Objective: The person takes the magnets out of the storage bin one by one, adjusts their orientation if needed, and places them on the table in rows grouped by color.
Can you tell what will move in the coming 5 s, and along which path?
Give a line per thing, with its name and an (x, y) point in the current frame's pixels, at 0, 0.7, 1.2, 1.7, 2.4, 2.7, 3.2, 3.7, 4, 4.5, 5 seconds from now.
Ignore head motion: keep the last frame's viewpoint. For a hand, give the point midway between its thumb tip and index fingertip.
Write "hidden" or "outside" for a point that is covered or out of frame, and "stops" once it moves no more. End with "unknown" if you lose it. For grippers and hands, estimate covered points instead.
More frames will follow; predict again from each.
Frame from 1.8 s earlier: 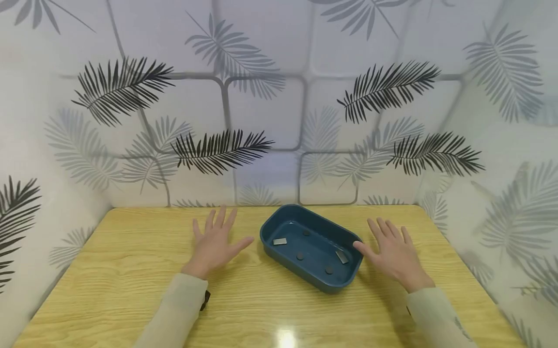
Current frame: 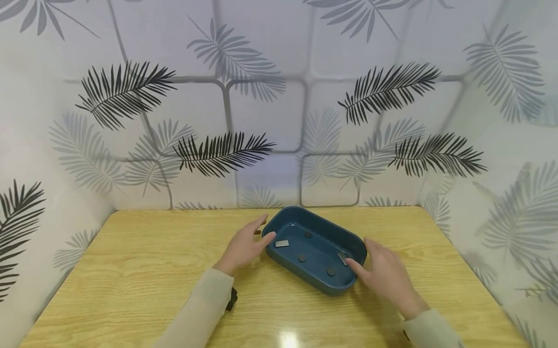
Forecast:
blue plastic storage bin: (314, 249) (314, 251) (315, 256) (316, 257) (316, 257) (316, 257) (320, 256) (326, 255) stops
small dark round magnet: (302, 258) (303, 260) (305, 268) (307, 270) (307, 270) (306, 269) (311, 269) (317, 269) stops
small dark round magnet: (330, 272) (332, 272) (335, 275) (338, 275) (338, 275) (338, 275) (342, 271) (347, 267) stops
left hand: (273, 220) (274, 227) (274, 236) (274, 235) (272, 229) (273, 233) (276, 238) (281, 242) stops
right hand: (351, 243) (352, 244) (354, 242) (354, 237) (360, 246) (358, 254) (362, 248) (364, 243) (365, 240) stops

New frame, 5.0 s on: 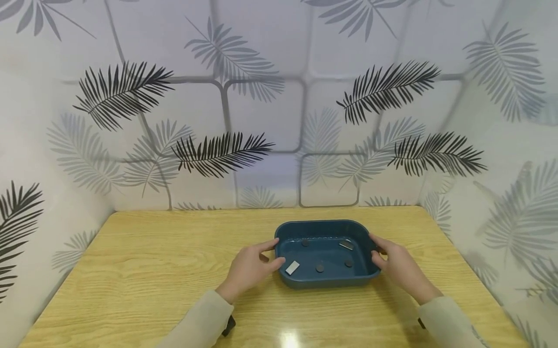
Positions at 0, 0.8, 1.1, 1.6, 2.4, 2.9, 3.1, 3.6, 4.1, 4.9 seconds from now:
left hand: (283, 244) (289, 238) (297, 239) (302, 242) (308, 253) (317, 255) (318, 256) (319, 259) (321, 261) (323, 254)

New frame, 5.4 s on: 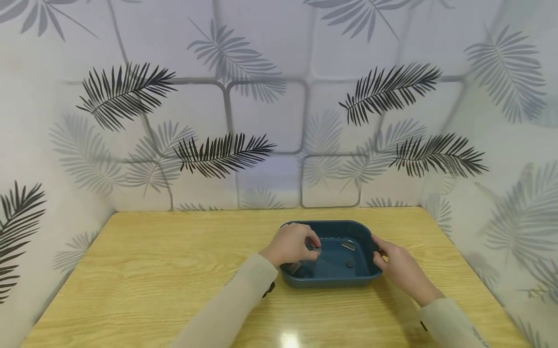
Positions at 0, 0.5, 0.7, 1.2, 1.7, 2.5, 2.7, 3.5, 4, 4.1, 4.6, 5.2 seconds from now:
small dark round magnet: (318, 251) (297, 239) (290, 235) (272, 232) (259, 239) (258, 249) stops
left hand: (318, 245) (299, 235) (291, 233) (274, 229) (263, 236) (263, 243) (263, 242) (273, 230) (287, 229) (290, 230) (306, 234) (314, 238)

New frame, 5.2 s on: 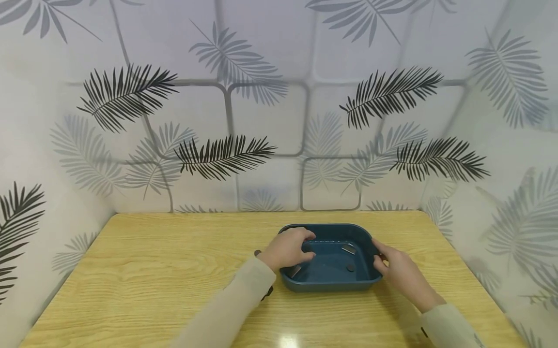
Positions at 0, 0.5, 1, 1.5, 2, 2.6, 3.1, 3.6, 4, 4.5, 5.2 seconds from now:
small dark round magnet: hidden hidden hidden hidden (321, 259) (324, 255) (319, 245) (306, 237) (295, 234) (276, 232) (248, 237)
left hand: (313, 241) (314, 246) (326, 254) (322, 251) (323, 257) (324, 251) (319, 240) (307, 233) (297, 230) (280, 229) (255, 234)

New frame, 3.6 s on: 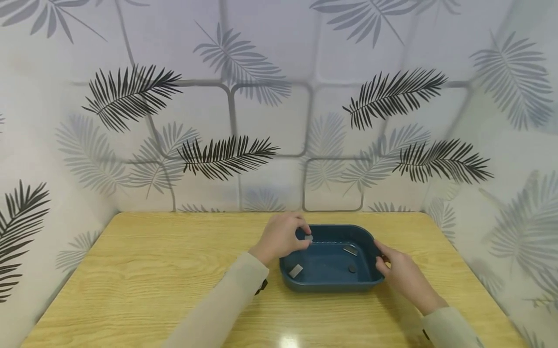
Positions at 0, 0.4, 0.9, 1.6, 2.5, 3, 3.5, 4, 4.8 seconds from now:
small dark round magnet: (309, 238) (297, 235) (278, 233) (250, 238) (238, 250) stops
left hand: (309, 234) (299, 231) (282, 229) (257, 234) (244, 246) (246, 243) (258, 236) (270, 233) (305, 237)

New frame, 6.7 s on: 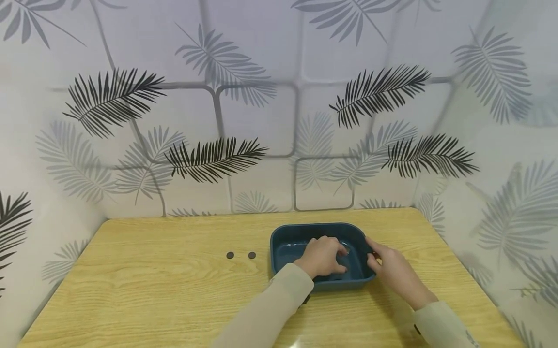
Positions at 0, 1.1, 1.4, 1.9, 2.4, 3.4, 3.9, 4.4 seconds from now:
small dark round magnet: hidden (344, 270) (345, 265) (342, 259) (331, 251) (298, 238) (275, 236) (239, 238)
left hand: (343, 257) (341, 267) (343, 260) (339, 254) (330, 246) (298, 234) (276, 232) (244, 234)

